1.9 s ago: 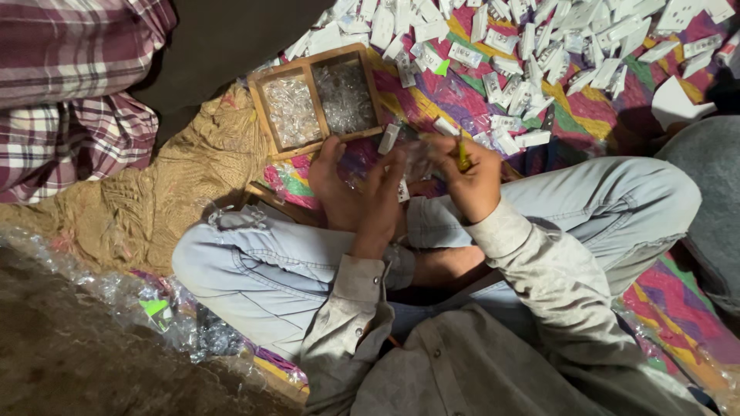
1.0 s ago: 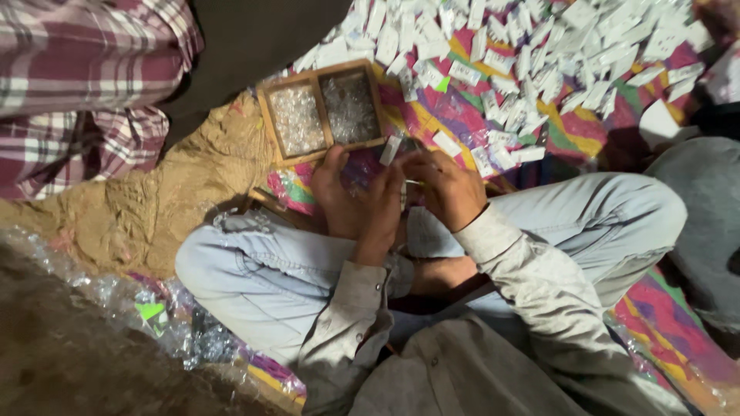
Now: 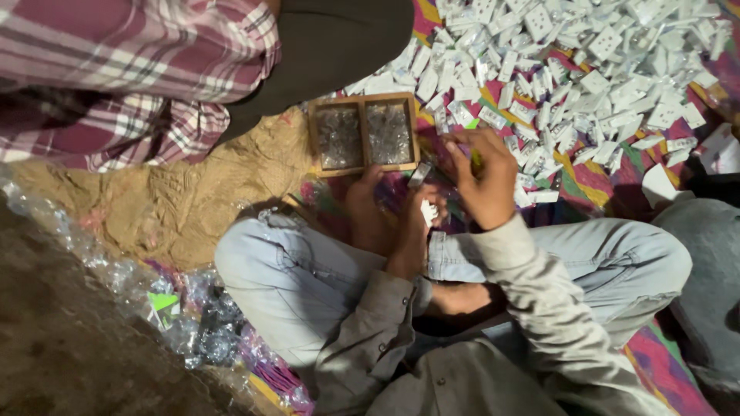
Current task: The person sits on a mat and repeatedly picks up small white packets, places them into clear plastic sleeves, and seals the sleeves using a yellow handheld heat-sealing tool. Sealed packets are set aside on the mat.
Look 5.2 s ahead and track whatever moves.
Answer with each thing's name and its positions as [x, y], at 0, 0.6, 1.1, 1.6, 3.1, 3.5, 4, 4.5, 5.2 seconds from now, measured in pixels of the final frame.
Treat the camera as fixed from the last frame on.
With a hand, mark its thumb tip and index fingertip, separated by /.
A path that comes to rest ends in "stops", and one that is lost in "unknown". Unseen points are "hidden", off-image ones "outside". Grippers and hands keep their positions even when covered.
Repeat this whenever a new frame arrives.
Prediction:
yellow screwdriver-like tool: [475, 158] [465, 197] outside [535, 130] [463, 185] [454, 196] [434, 208] [442, 213] [470, 199]
small white switch packet: [429, 213] [448, 193] hidden hidden hidden hidden hidden hidden hidden
small white switch packet: hidden hidden hidden hidden [441, 192] [416, 195] [415, 195] [424, 197] [421, 205]
left hand: [420, 181]/[432, 187] [430, 193]/[433, 173] [370, 171]/[406, 172] [373, 175]/[408, 180] [387, 185]/[395, 184] [393, 190]/[368, 177] [398, 182]/[385, 173] [408, 182]/[398, 180] [405, 189]/[398, 180]
right hand: [453, 146]/[452, 136] [446, 207]/[459, 188] outside [512, 135]/[519, 125] [454, 192]/[453, 189] [452, 208]/[447, 195] [441, 222]/[434, 205] [438, 215]/[446, 208] [446, 205]/[447, 192]

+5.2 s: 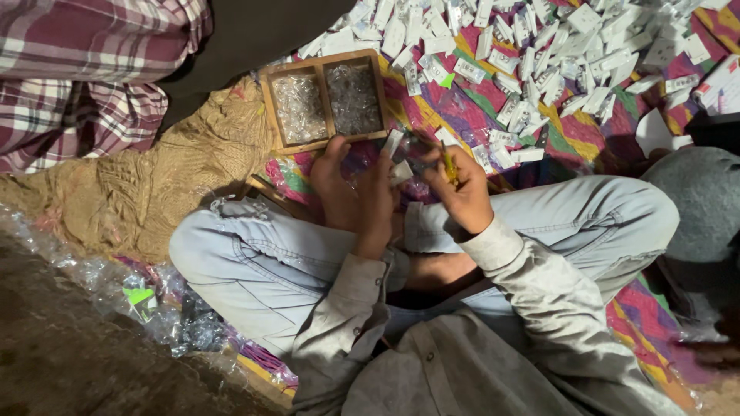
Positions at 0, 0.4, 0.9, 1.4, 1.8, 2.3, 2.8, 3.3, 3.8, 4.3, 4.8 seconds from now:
yellow screwdriver-like tool: [449, 165] [424, 187] [427, 178] [450, 162] [444, 165] [427, 176] [487, 146] [464, 146] [420, 182] [407, 181] [431, 177]
small white switch packet: [400, 173] [405, 173] [411, 180] [416, 177] [404, 178] [403, 174] [414, 190] [399, 171] [387, 166] [399, 169] [410, 171]
left hand: [382, 158]/[375, 148] [387, 162]/[379, 162] [398, 166]/[379, 152] [396, 159]/[418, 174] [407, 163]/[391, 165] [381, 157]/[373, 151] [382, 155]/[419, 167] [395, 158]/[402, 145] [390, 158]/[386, 159] [384, 158]/[377, 158] [422, 170]/[424, 159]
right hand: [423, 173]/[424, 158] [425, 184]/[412, 168] [442, 184]/[424, 169] [436, 164]/[430, 178] [422, 174]/[422, 170] [426, 185]/[422, 173] [475, 139]/[476, 140] [466, 156]/[463, 123] [409, 189]/[411, 170] [408, 189]/[410, 173] [427, 182]/[432, 165]

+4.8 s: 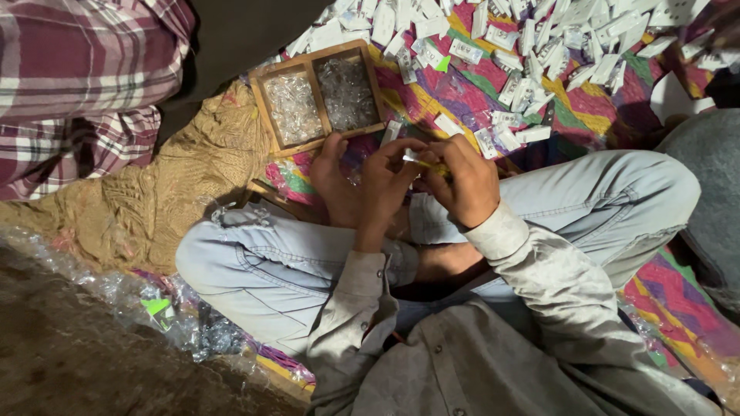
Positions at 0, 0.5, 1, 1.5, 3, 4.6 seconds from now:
yellow screwdriver-like tool: [432, 166] [492, 125] [435, 158] [452, 146] [389, 98] hidden
small white switch packet: [412, 162] [399, 171] [407, 164] [409, 168] [399, 173] hidden
left hand: [424, 159]/[425, 148] [396, 151]/[417, 145] [397, 150]/[417, 132] [399, 151]/[417, 140] [338, 141]/[369, 141] [345, 133]/[379, 133]
right hand: [429, 172]/[433, 155] [477, 122]/[490, 125] [414, 173]/[423, 147] [430, 150]/[427, 144] [375, 101]/[375, 96] unknown

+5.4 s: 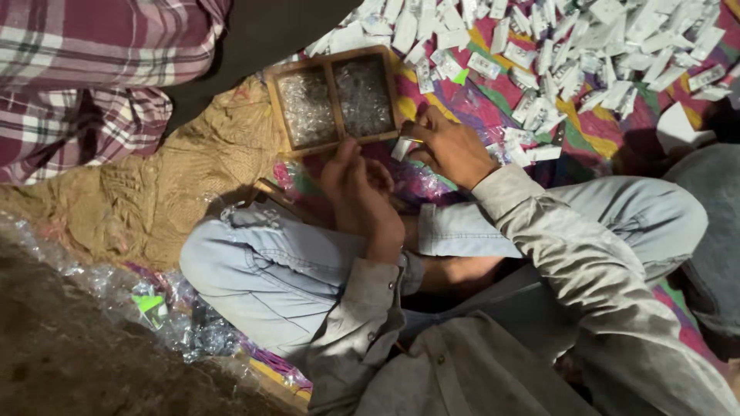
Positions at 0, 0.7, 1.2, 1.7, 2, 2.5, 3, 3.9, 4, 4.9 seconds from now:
yellow screwdriver-like tool: [419, 141] [448, 160] [426, 169] [420, 172] [422, 172] [433, 180] [460, 147] [460, 168] [429, 182] [496, 129]
small white switch packet: [401, 148] [402, 142] [392, 154] [398, 155] [402, 159] [403, 162] [410, 166] [413, 159] [410, 161] [414, 176]
left hand: [356, 159]/[347, 146] [413, 157]/[407, 139] [378, 152]/[355, 142] [387, 154]/[381, 158] [383, 164]/[372, 157] [383, 156]/[345, 143] [390, 158]/[358, 147] [400, 155]/[348, 144] [395, 157]/[348, 147] [402, 161]/[379, 141]
right hand: [413, 159]/[407, 131] [442, 158]/[425, 159] [434, 183]/[423, 158] [427, 186]/[418, 167] [423, 183]/[420, 169] [418, 177]/[438, 187] [441, 157]/[449, 154] [439, 165]/[437, 168] [431, 179]/[425, 177] [474, 126]/[482, 124]

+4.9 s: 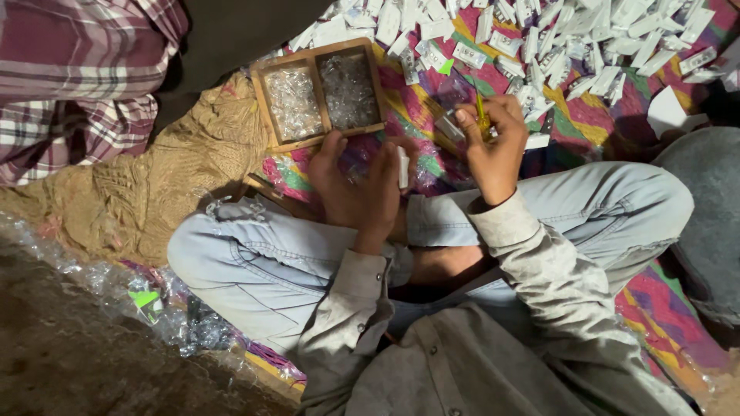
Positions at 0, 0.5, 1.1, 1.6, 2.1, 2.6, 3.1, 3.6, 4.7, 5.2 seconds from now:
yellow screwdriver-like tool: [482, 118] [445, 151] [451, 144] [424, 163] [430, 145] [447, 140] [463, 135] [479, 129] [442, 174] [470, 149]
small white switch packet: [402, 168] [398, 152] [388, 163] [401, 159] [407, 158] [387, 164] [363, 161] [367, 154] [390, 159] [405, 156]
left hand: [390, 153]/[368, 134] [375, 145]/[389, 130] [339, 143]/[355, 151] [385, 151]/[360, 137] [406, 150]/[414, 151] [376, 142]/[378, 134] [341, 133]/[346, 139] [347, 136]/[358, 140] [392, 156]/[371, 141] [410, 148]/[403, 144]
right hand: [461, 116]/[468, 114] [431, 152]/[429, 140] [433, 149]/[430, 134] [414, 162]/[416, 148] [428, 157]/[425, 143] [411, 177]/[400, 166] [415, 200]/[395, 193] [465, 149]/[465, 142] [422, 161]/[423, 164] [439, 145]/[440, 137]

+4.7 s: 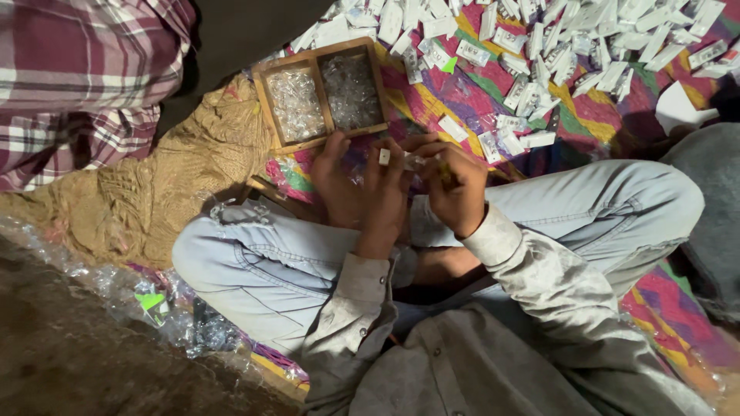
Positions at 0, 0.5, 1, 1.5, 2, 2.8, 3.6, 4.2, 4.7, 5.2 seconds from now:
yellow screwdriver-like tool: [446, 173] [474, 148] [434, 101] [439, 167] [492, 151] [436, 201] [531, 79] outside [517, 77] [448, 149]
small white switch packet: [393, 159] [409, 156] [422, 149] [405, 154] [407, 151] [439, 134] hidden hidden hidden hidden
left hand: [396, 156]/[374, 141] [413, 147]/[406, 144] [418, 140]/[417, 133] [405, 141]/[420, 133] [393, 142]/[402, 137] [408, 137]/[434, 88] [388, 139]/[431, 130] [351, 156]/[381, 139] [396, 153]/[411, 158] [407, 153]/[422, 139]
right hand: [426, 161]/[426, 164] [443, 144]/[444, 137] [413, 100]/[405, 82] [424, 171]/[427, 153] [472, 148]/[481, 145] [408, 193]/[397, 182] outside outside [485, 85]/[500, 67] [419, 165]/[420, 153]

